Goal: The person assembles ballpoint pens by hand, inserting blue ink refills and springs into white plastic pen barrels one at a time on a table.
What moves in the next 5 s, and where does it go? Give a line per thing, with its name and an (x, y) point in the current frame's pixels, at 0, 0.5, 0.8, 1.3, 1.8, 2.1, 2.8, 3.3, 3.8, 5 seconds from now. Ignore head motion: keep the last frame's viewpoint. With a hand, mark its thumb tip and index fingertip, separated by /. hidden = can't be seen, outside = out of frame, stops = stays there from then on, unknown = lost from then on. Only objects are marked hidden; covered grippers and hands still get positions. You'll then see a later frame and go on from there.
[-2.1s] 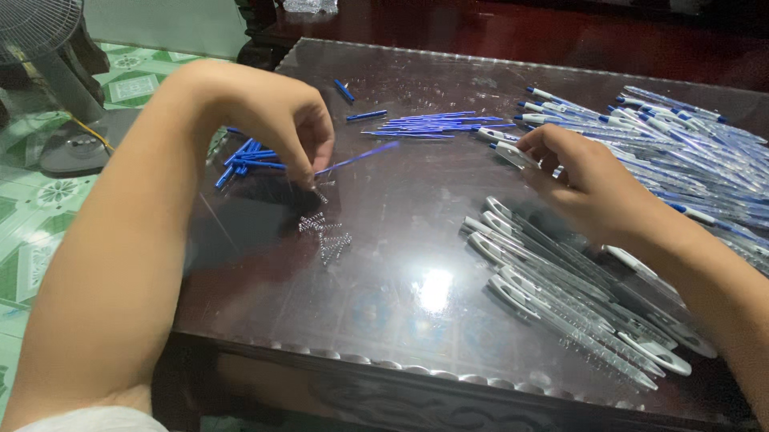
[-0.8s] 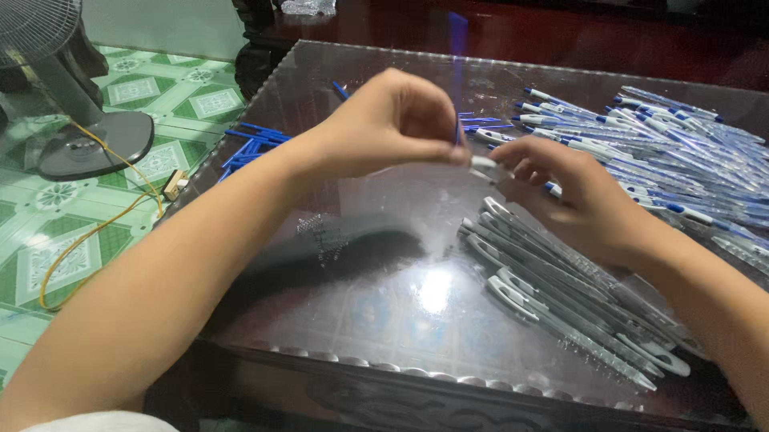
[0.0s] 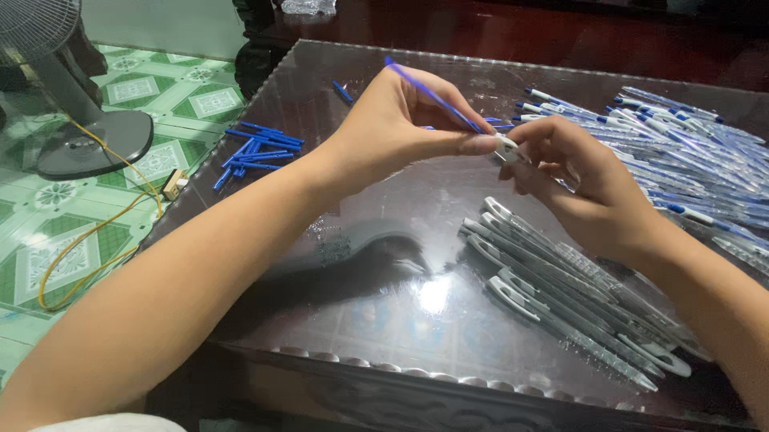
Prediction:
clear pen barrel with white clip: (517, 156) (524, 151) (527, 163) (525, 152) (516, 160) (510, 161) (512, 161) (510, 158) (514, 160) (636, 128)
thin blue ink refill: (437, 98) (445, 81) (447, 99) (476, 119) (472, 137) (469, 141) (468, 139) (466, 136) hidden hidden
short blue pen plunger: (365, 116) (365, 116) (365, 116) (371, 115) (374, 115) (367, 118) (435, 116) (435, 113) (474, 143) (584, 120)
left hand: (497, 153)/(489, 139) (483, 76)/(489, 133) (485, 106)/(483, 148) (380, 112)/(375, 101) (355, 116)/(368, 121) (335, 117)/(350, 117) (436, 103)/(443, 99) (438, 100)/(442, 96) (465, 140)/(478, 142) (396, 122)/(377, 116)
right hand: (514, 169)/(505, 147) (524, 164)/(500, 115) (520, 168)/(492, 125) (534, 166)/(494, 132) (522, 175)/(485, 140) (521, 178)/(483, 144) (524, 176)/(483, 137) (522, 174)/(485, 138) (522, 175)/(501, 133) (620, 140)/(630, 136)

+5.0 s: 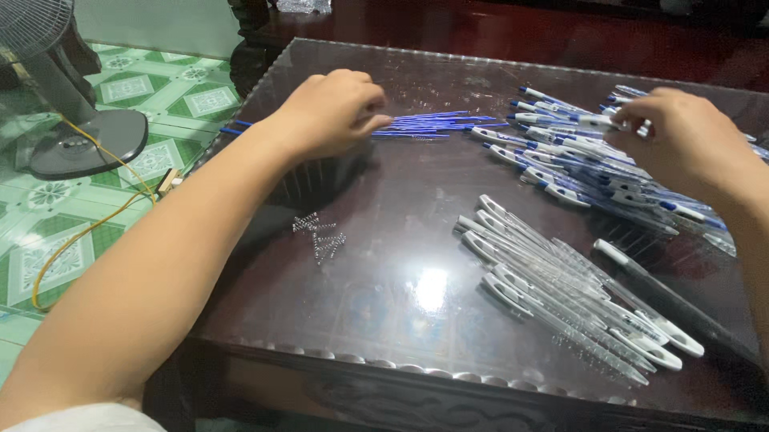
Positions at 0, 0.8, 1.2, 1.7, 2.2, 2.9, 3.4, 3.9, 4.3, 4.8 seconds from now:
clear pen barrel with white clip: (667, 294) (678, 292) (625, 257) (546, 177) (529, 173) (541, 137) (535, 142) (536, 156) stops
thin blue ink refill: hidden hidden hidden hidden hidden hidden hidden (460, 47) (471, 68) (460, 90)
left hand: (388, 121)/(370, 115) (393, 139)/(412, 127) (411, 153)/(412, 147) (457, 161)/(455, 161) (481, 171)/(480, 168) (371, 124)/(385, 115) (379, 117)/(381, 134) (474, 96)/(470, 68) (491, 115)/(475, 96) (495, 136)/(483, 125)
right hand: (609, 138)/(618, 134) (610, 257)/(629, 252) (551, 224)/(597, 227) (514, 185)/(491, 171) (506, 178)/(486, 160) (534, 131)/(517, 111) (525, 142)/(507, 117) (512, 158)/(495, 135) (508, 161)/(492, 139) (509, 160)/(497, 120)

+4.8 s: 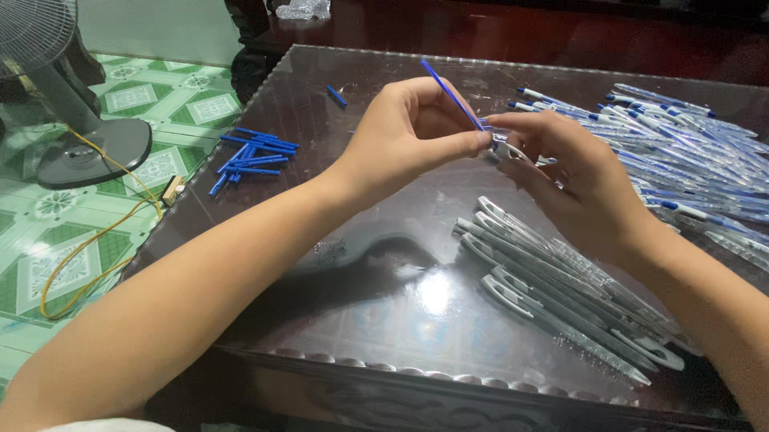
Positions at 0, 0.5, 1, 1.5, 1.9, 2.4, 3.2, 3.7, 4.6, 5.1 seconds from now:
clear pen barrel with white clip: (529, 161) (526, 160) (523, 157) (529, 165) (533, 165) (530, 161) (549, 152) (560, 145) (561, 146) (533, 164)
thin blue ink refill: (454, 96) (449, 126) (449, 128) (455, 142) (457, 140) (456, 141) (474, 125) (482, 114) (482, 118) (473, 147)
short blue pen plunger: (336, 96) (336, 96) (336, 96) (336, 96) hidden hidden (463, 98) (427, 98) (423, 106) (429, 139)
left hand: (490, 141)/(478, 130) (486, 171)/(502, 161) (271, 153)/(274, 134) (282, 100)/(325, 87) (313, 107)/(342, 114) (325, 113)/(325, 120) (451, 95)/(444, 65) (445, 115)/(455, 82) (449, 116)/(455, 97) (457, 158)/(445, 147)
right hand: (506, 165)/(493, 125) (511, 159)/(487, 136) (509, 161)/(490, 142) (505, 165)/(485, 153) (504, 164)/(486, 151) (506, 163)/(485, 150) (523, 150)/(505, 138) (533, 141)/(515, 131) (535, 143)/(520, 131) (527, 159)/(503, 147)

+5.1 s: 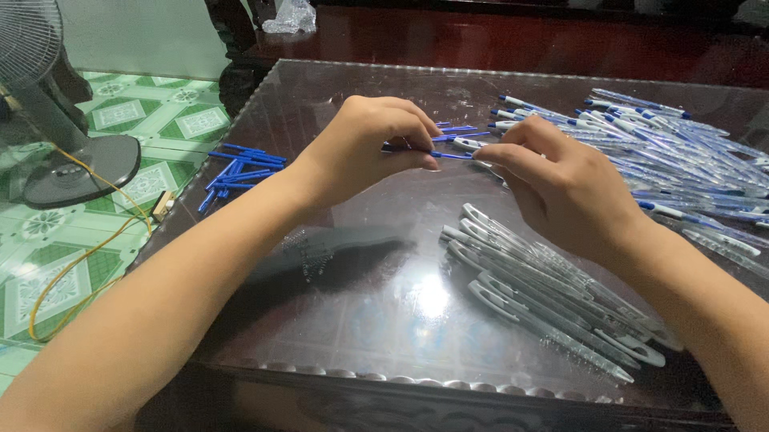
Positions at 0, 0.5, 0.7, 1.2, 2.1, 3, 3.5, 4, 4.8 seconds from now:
clear pen barrel with white clip: (511, 170) (516, 175) (515, 174) (511, 175) (512, 180) (537, 153) hidden hidden hidden
clear pen barrel with white clip: (612, 296) (612, 296) (612, 296) (612, 296) (612, 296) (612, 296) (612, 296) (613, 261) (574, 197)
short blue pen plunger: (408, 150) (461, 165) (449, 160) (449, 163) (448, 165) hidden hidden hidden hidden
left hand: (438, 167)/(425, 157) (452, 178)/(471, 168) (437, 169)/(428, 154) (444, 172)/(430, 169) (449, 175)/(442, 169) (417, 182)/(398, 147) (305, 148)/(311, 145) (330, 167)/(321, 160) (302, 228)/(309, 215)
right hand: (505, 166)/(482, 154) (484, 174)/(482, 159) (486, 174)/(477, 152) (485, 175)/(478, 153) (484, 178)/(476, 158) (518, 162)/(521, 147) (542, 243)/(556, 247) (546, 226)/(549, 226) (544, 134)/(532, 136)

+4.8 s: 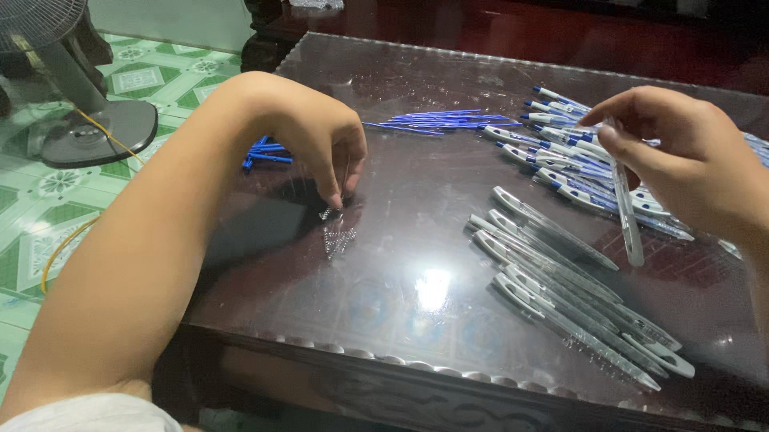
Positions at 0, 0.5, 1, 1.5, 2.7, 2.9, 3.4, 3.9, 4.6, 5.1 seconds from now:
clear pen barrel with white clip: (624, 198) (618, 193) (588, 114) (576, 102) (556, 118) (553, 124) (545, 129) (525, 145) (525, 145) (540, 168)
thin blue ink refill: hidden hidden hidden hidden hidden hidden hidden (451, 38) (438, 42) (463, 116)
small metal spring: (333, 209) (356, 193) (471, 137) (489, 103) hidden hidden hidden hidden hidden hidden
left hand: (332, 207)/(339, 195) (355, 193)/(365, 201) (469, 134)/(466, 145) (484, 99)/(492, 107) (374, 125)/(396, 108) (355, 123)/(366, 139) (361, 113)/(370, 125) (481, 95)/(476, 80) (482, 93)/(479, 88) (503, 130)/(526, 140)
right hand: (596, 130)/(581, 131) (594, 128)/(579, 126) (653, 63)/(661, 70) (641, 72)/(653, 82) (559, 144)/(555, 131) (555, 147)/(547, 132) (557, 154)/(548, 141) (540, 171)/(530, 157) (539, 170)/(526, 156) (543, 180)/(516, 124)

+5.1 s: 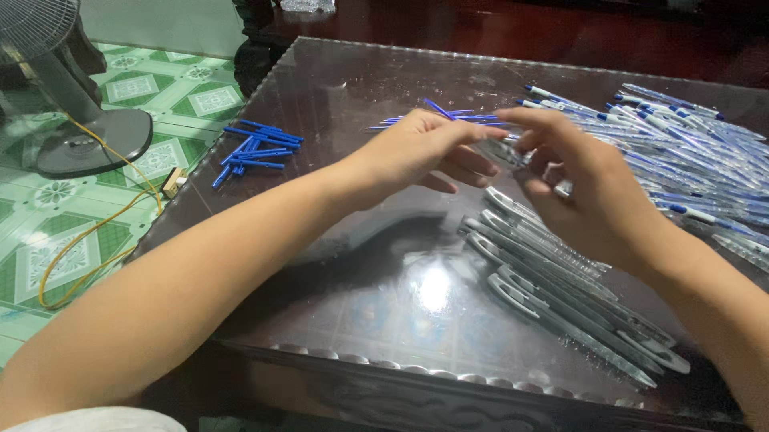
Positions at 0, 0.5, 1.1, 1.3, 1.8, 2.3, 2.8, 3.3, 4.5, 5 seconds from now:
clear pen barrel with white clip: (526, 166) (538, 159) (535, 167) (537, 167) (540, 162) (542, 162) (541, 161) (543, 176) (534, 168) (549, 156)
thin blue ink refill: (449, 115) (480, 132) (473, 138) (475, 139) (481, 138) (481, 138) (483, 137) hidden hidden hidden
short blue pen plunger: hidden hidden (267, 126) (266, 121) (420, 109) (440, 131) (444, 128) (483, 157) hidden hidden
left hand: (488, 128)/(513, 138) (401, 112)/(392, 116) (246, 131)/(245, 123) (248, 132)/(246, 124) (396, 114)/(410, 109) (413, 132)/(428, 130) (417, 134)/(432, 130) (476, 158)/(460, 163) (492, 132)/(447, 173) (474, 103)/(459, 166)
right hand: (531, 178)/(502, 122) (516, 163)/(496, 132) (511, 169)/(492, 141) (510, 169)/(492, 143) (517, 162)/(498, 140) (518, 163)/(501, 141) (519, 162)/(501, 142) (505, 182)/(510, 155) (511, 177)/(514, 152) (515, 161)/(517, 133)

